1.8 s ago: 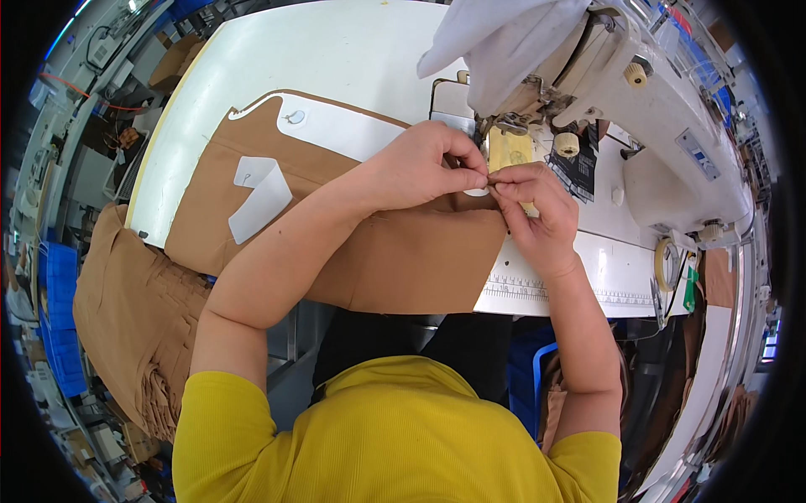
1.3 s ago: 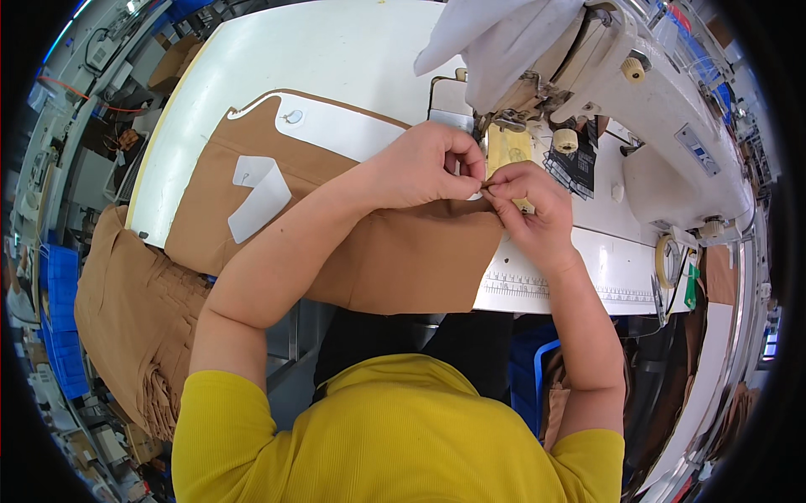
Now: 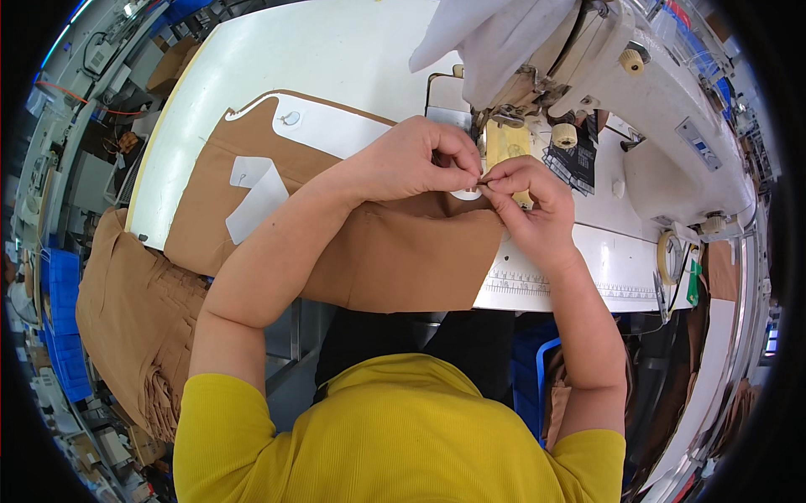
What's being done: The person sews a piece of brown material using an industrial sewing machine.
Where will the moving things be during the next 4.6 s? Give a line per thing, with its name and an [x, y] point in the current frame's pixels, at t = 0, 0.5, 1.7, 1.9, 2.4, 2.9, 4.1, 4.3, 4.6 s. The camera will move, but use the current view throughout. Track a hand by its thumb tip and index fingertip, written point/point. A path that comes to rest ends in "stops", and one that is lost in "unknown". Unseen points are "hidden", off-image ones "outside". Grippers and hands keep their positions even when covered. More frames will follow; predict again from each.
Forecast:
left hand: [471, 185]/[471, 182] [470, 186]/[470, 181] [474, 185]/[476, 178] [476, 186]/[477, 180] [477, 192]/[479, 184] [481, 185]/[479, 177] [481, 190]/[478, 175] [478, 198]/[475, 182] [472, 204]/[470, 187]
right hand: [487, 190]/[497, 190] [487, 191]/[497, 189] [492, 185]/[494, 182] [494, 188]/[496, 183] [493, 192]/[503, 186] [493, 190]/[490, 179] [503, 181]/[501, 177] [500, 191]/[502, 184] [500, 196]/[500, 186]

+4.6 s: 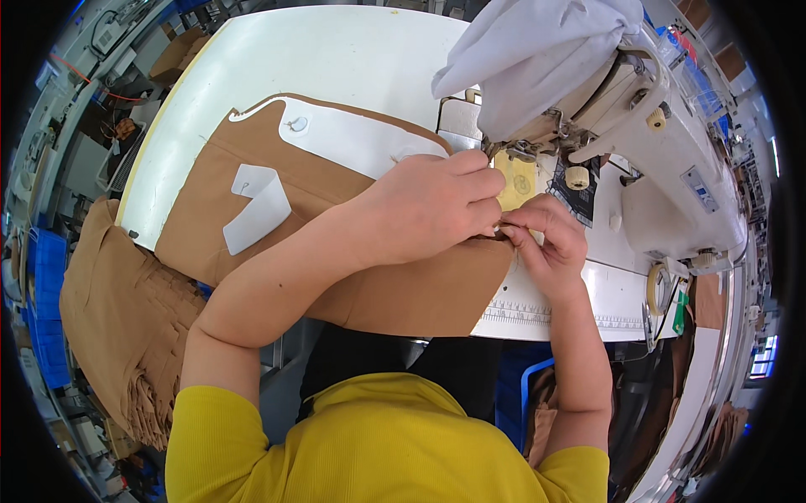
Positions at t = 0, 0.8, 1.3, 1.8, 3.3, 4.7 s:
brown fabric panel with white facing: [345, 239] [345, 240] [350, 243] [346, 229] [361, 223] [360, 221]
left hand: [478, 234]/[478, 217] [482, 228]/[479, 214] [492, 220]/[492, 203] [489, 218]/[486, 206] [484, 211]/[482, 194] [480, 172]/[480, 167]
right hand: [503, 226]/[505, 217] [502, 221]/[501, 214] [506, 212]/[504, 211] [500, 216]/[502, 214] [485, 215]/[486, 210] [462, 229]/[474, 235]

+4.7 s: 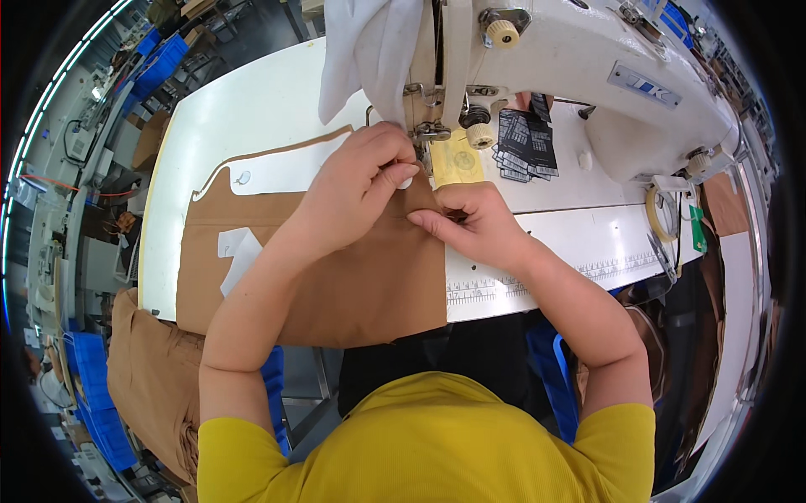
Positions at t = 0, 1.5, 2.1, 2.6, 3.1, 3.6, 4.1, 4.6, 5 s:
brown fabric panel with white facing: [315, 248] [307, 250] [303, 250] [303, 245] stops
left hand: [405, 166]/[403, 161] [417, 170]/[416, 164] [426, 173]/[419, 173] [421, 172]/[417, 171] [414, 171]/[413, 169] [414, 212]/[427, 188] [412, 194]/[424, 172] stops
right hand: [412, 224]/[432, 224] [424, 241]/[446, 244] [448, 206]/[428, 192] [450, 213]/[433, 196] [449, 216]/[445, 204] [447, 214]/[445, 202] [444, 199]/[439, 186] [447, 194]/[441, 183] [459, 184]/[446, 169]

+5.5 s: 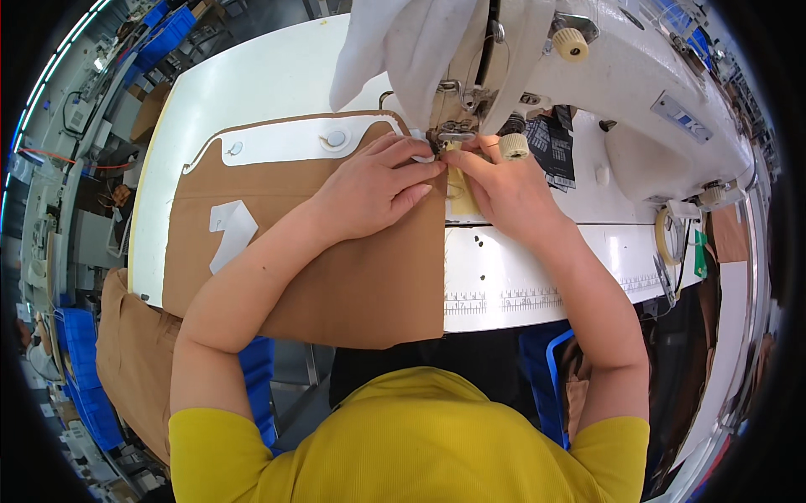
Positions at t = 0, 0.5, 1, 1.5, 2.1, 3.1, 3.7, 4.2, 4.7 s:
brown fabric panel with white facing: [306, 234] [306, 234] [303, 240] [305, 233] [311, 236] [340, 245] [335, 239] [316, 249] [313, 238]
small bent white strip: [237, 233] [237, 233] [237, 233] [237, 233] [237, 233] [237, 233] [169, 237] [207, 232] [207, 232]
left hand: [423, 189]/[438, 167] [425, 187]/[440, 165] [427, 195]/[440, 177] [426, 183]/[440, 163] [428, 181]/[439, 159] [353, 238]/[363, 221] [239, 241]/[227, 215] [393, 199]/[403, 182] [419, 182]/[417, 165]
right hand: [472, 177]/[453, 158] [524, 120]/[529, 123] [525, 117]/[531, 129] [473, 173]/[486, 171] [465, 215]/[466, 204] [450, 348]/[459, 327] [419, 370]/[437, 369] [343, 365]/[367, 356] [451, 175]/[461, 169]

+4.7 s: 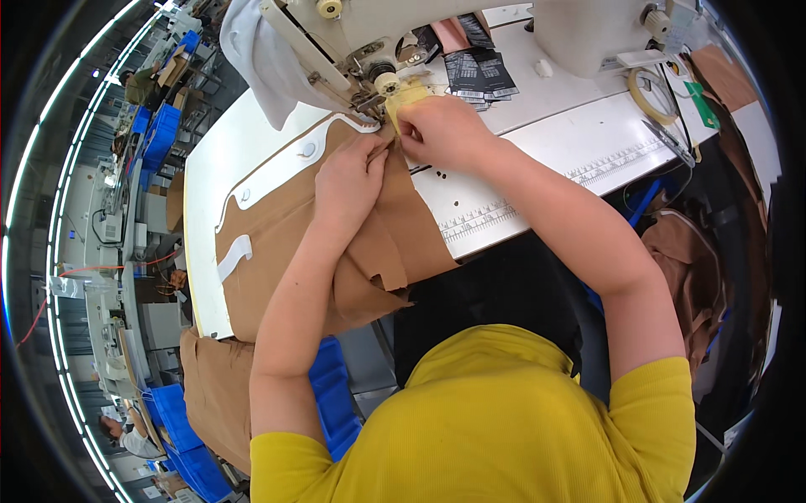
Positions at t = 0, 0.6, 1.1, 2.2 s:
right hand: [407, 137]/[415, 128] [445, 237]/[429, 217] [438, 229]/[422, 209] [438, 174]/[425, 163]

